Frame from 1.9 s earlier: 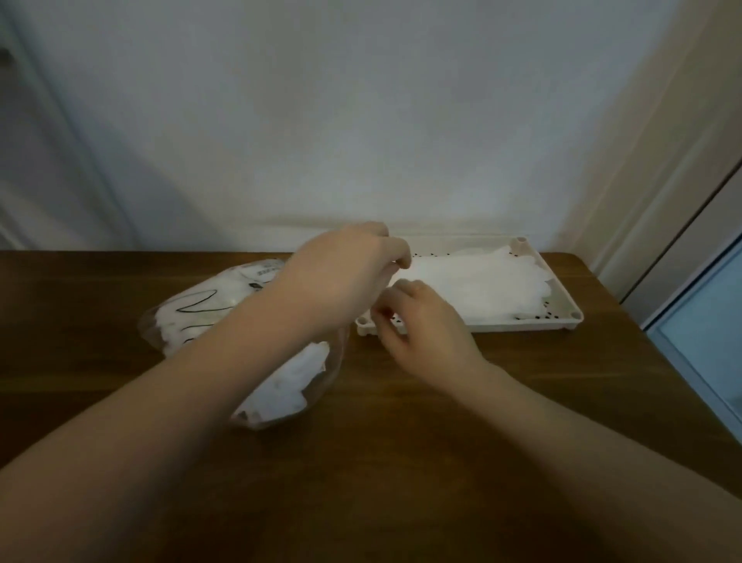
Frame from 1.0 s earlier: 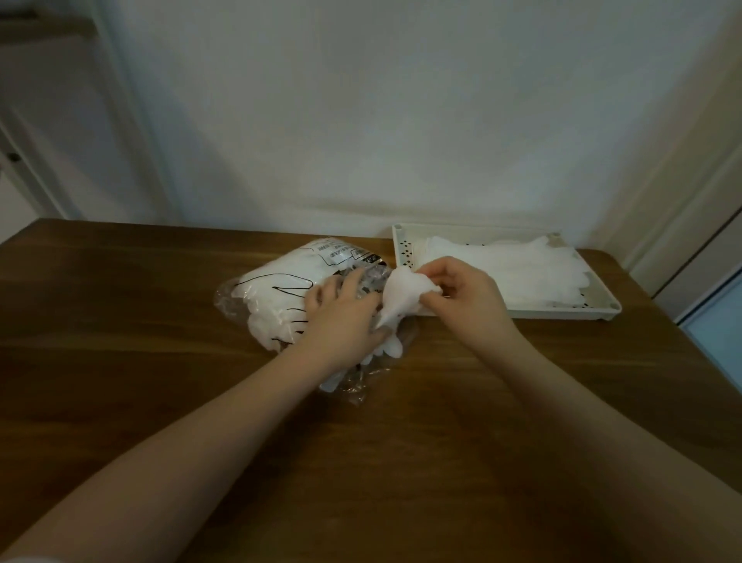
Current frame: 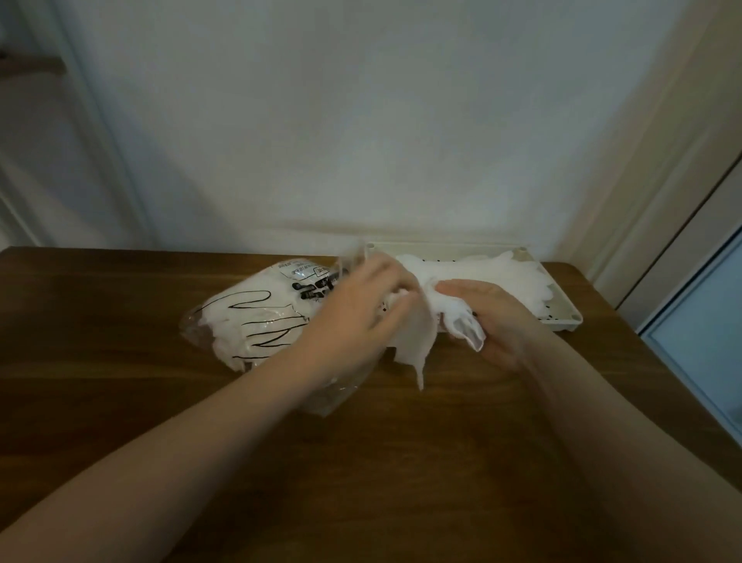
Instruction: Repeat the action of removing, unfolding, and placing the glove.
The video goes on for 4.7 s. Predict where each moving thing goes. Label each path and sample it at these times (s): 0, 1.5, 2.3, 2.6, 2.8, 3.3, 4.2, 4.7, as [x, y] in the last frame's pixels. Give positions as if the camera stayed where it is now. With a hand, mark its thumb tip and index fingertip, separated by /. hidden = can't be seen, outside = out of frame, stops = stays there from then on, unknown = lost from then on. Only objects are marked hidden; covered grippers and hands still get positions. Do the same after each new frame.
white disposable glove: [427, 319] [494, 314] [483, 281] [497, 290] [500, 273] [491, 228] [481, 273] [460, 289]
left hand: [421, 290]/[422, 281] [458, 243]/[464, 262] [427, 256]/[446, 247] [466, 230]/[461, 258] [455, 237]/[455, 246] [448, 192]/[440, 219] [435, 267]/[428, 287] [437, 313]/[416, 300]
right hand: [482, 272]/[434, 283] [482, 242]/[471, 274] [521, 262]/[502, 257] [517, 256]/[506, 262] [526, 247]/[519, 260] [541, 215]/[535, 223] [511, 259]/[536, 301] [464, 306]/[471, 268]

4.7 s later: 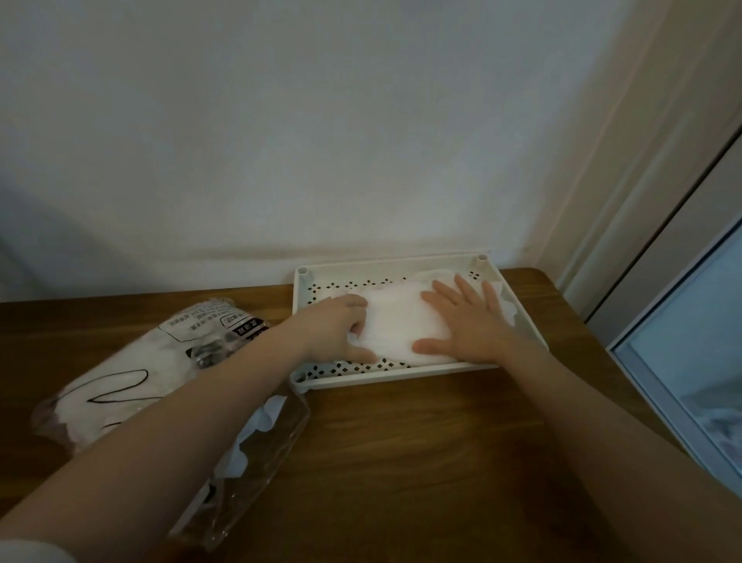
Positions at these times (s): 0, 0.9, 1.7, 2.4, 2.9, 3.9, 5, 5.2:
clear plastic bag of gloves: [156, 383] [185, 399] [197, 387] [177, 418] [168, 412] [120, 395] [105, 384] [101, 375]
white disposable glove: hidden hidden hidden hidden hidden [286, 331] [266, 369] [287, 355]
left hand: [379, 356]/[355, 339] [140, 313]/[146, 307] [138, 334]/[152, 350] [166, 354]/[191, 317] [255, 430]/[232, 342] [192, 385]/[194, 295] [222, 380]/[195, 374] [233, 379]/[180, 352]
right hand: [412, 341]/[423, 287] [207, 471]/[217, 400] [184, 412]/[202, 372] [249, 409]/[261, 370] [236, 456]/[228, 389] [355, 285]/[336, 294] [318, 270]/[295, 296] [338, 248]/[314, 271]

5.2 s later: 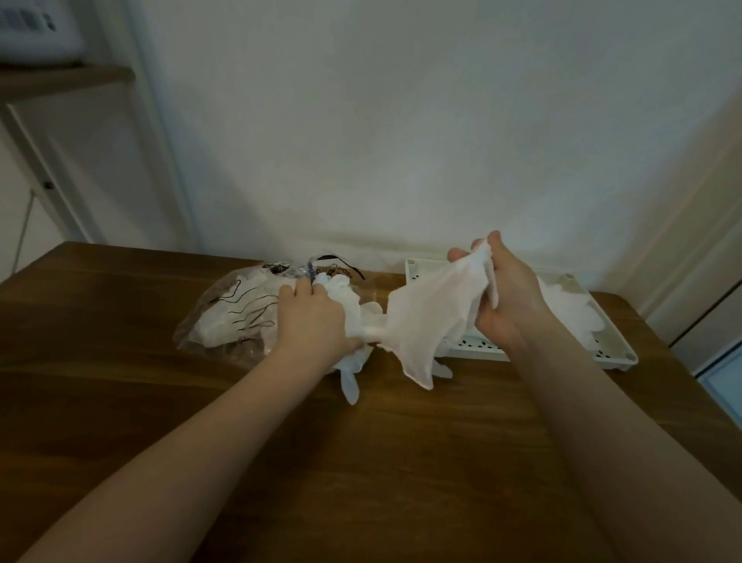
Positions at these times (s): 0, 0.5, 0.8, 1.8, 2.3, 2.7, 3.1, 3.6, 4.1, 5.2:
white disposable glove: [435, 311] [486, 303] [529, 310] [553, 338] [573, 304] [550, 304] [521, 302] [521, 312] stops
white disposable glove: hidden hidden [430, 364] [430, 364] [430, 364] [430, 364] [430, 364] [430, 364] [433, 364] [537, 318]
left hand: [369, 332]/[324, 305] [518, 363]/[466, 267] [449, 299]/[468, 311] [519, 284]/[511, 296] [474, 264]/[519, 270] [499, 274]/[492, 266] [477, 300]/[464, 271] [461, 281]/[459, 272] [435, 346]/[427, 319] [495, 348]/[457, 294]
right hand: [484, 235]/[466, 249] [531, 228]/[488, 231] [599, 245]/[596, 259] [567, 330]/[574, 355] [599, 280]/[579, 287] [575, 274]/[572, 281] [488, 326]/[482, 290] [544, 300]/[535, 284] [447, 338]/[443, 336] [592, 291]/[607, 309]

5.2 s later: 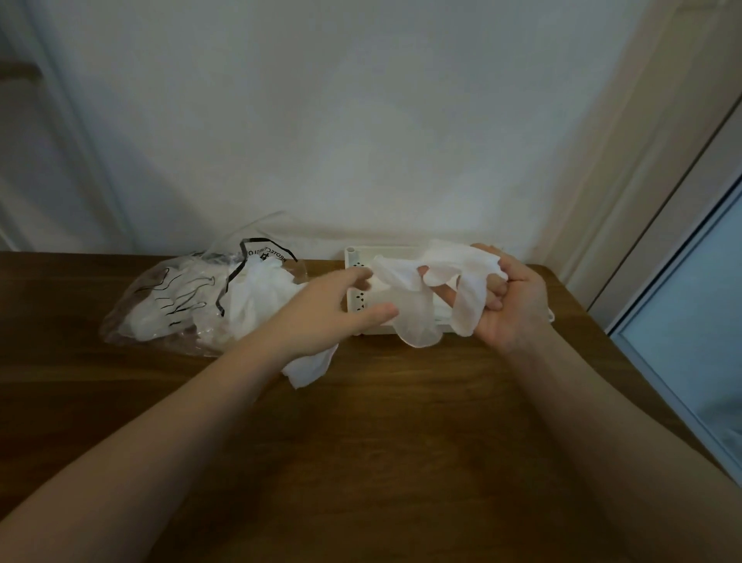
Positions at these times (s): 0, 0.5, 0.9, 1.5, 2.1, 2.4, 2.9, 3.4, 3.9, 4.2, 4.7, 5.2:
white disposable glove: [438, 279] [468, 325] [422, 374] [401, 397] [459, 342] [471, 300] [450, 282] [441, 290] [455, 285] [455, 285] [455, 285] hidden
white disposable glove: [308, 362] [308, 362] [308, 362] [308, 362] [308, 362] [308, 362] [308, 362] [308, 362] [308, 362] [314, 355] [352, 329] [428, 327]
left hand: [399, 307]/[379, 268] [444, 343]/[446, 357] [417, 280]/[411, 298] [431, 399]/[408, 386] [399, 318]/[412, 322] [417, 258]/[424, 268] [403, 243]/[399, 255] [398, 287]/[376, 280] [375, 253]/[392, 247] [337, 300]/[359, 281] [341, 329]/[332, 333] [414, 253]/[422, 282]
right hand: [482, 250]/[494, 265] [509, 249]/[513, 284] [460, 317]/[476, 351] [417, 358]/[411, 361] [497, 315]/[497, 326] [501, 272]/[487, 282] [474, 240]/[476, 230] [458, 298]/[464, 266] [390, 305]/[375, 306] [325, 377]/[316, 344] [379, 287]/[364, 298] [415, 246]/[424, 270]

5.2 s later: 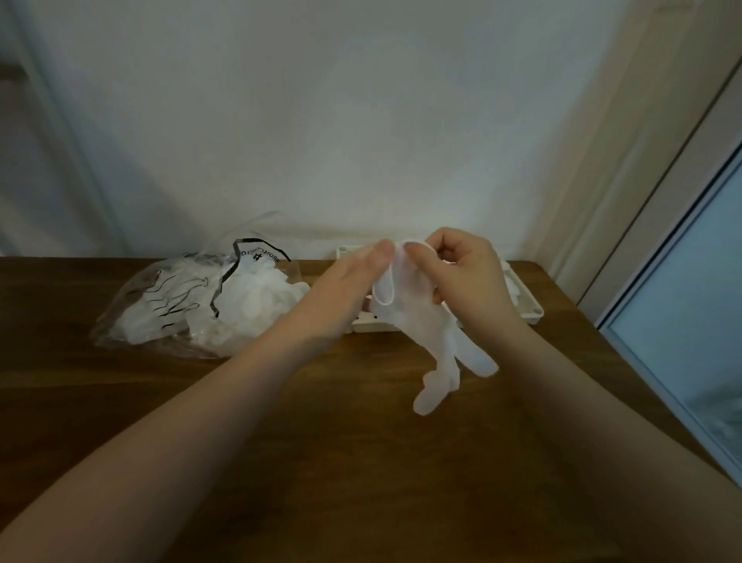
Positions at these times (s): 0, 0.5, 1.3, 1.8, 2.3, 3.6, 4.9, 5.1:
clear plastic bag of gloves: [203, 300] [203, 300] [203, 300] [203, 300] [203, 300] [185, 301] [199, 305] [203, 301]
white disposable glove: [420, 316] [429, 309] [474, 243] [444, 274] [424, 280] [423, 282] hidden hidden
white disposable glove: hidden hidden hidden hidden hidden [273, 321] [390, 296] [407, 295]
left hand: [406, 249]/[414, 278] [399, 256]/[405, 272] [426, 219]/[438, 227] [396, 254]/[403, 262] [394, 274]/[381, 289] [268, 274]/[272, 274] [308, 321]/[316, 259] [395, 315]/[389, 279]
right hand: [407, 242]/[416, 266] [434, 309]/[430, 305] [521, 230]/[505, 235] [472, 296]/[477, 300] [421, 282]/[415, 260] [275, 309]/[282, 293] [427, 220]/[400, 230] [443, 216]/[397, 235]

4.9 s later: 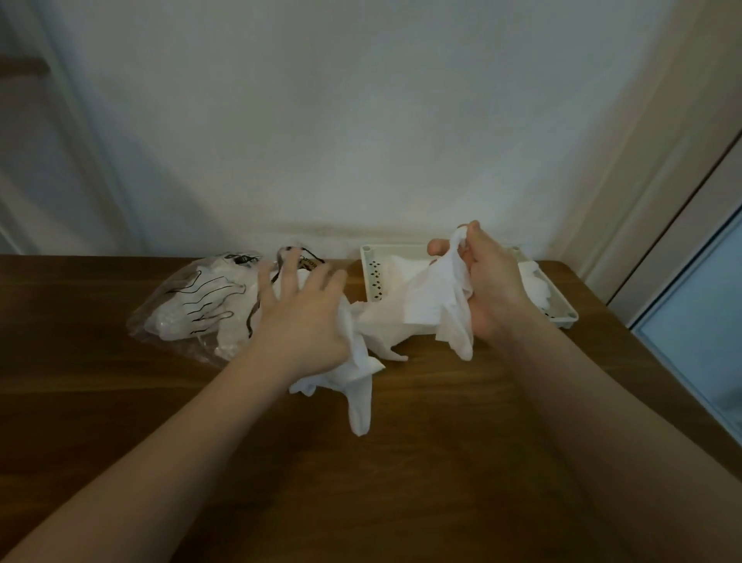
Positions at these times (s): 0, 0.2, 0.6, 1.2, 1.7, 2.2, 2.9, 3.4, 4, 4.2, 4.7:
white disposable glove: [429, 302] [462, 304] [478, 304] [498, 296] [535, 263] [528, 253] [475, 267] [504, 275] stops
white disposable glove: [377, 339] [377, 339] [377, 339] [377, 339] [377, 339] [377, 339] [377, 339] [377, 339] [381, 311] [409, 296] [440, 311]
left hand: [342, 326]/[349, 262] [439, 324]/[429, 284] [430, 280]/[435, 291] [443, 295]/[449, 295] [433, 245]/[443, 250] [451, 253]/[453, 261] [389, 269]/[383, 266] [400, 246]/[402, 244] [349, 317]/[346, 296] [340, 307]/[341, 304] [399, 281]/[406, 308]
right hand: [470, 222]/[440, 232] [488, 219]/[442, 239] [525, 267]/[517, 265] [481, 293]/[475, 303] [529, 266]/[517, 272] [542, 241]/[538, 260] [462, 290]/[459, 269] [409, 294]/[397, 289] [401, 281]/[396, 295] [445, 253]/[436, 266] [513, 264]/[506, 317]

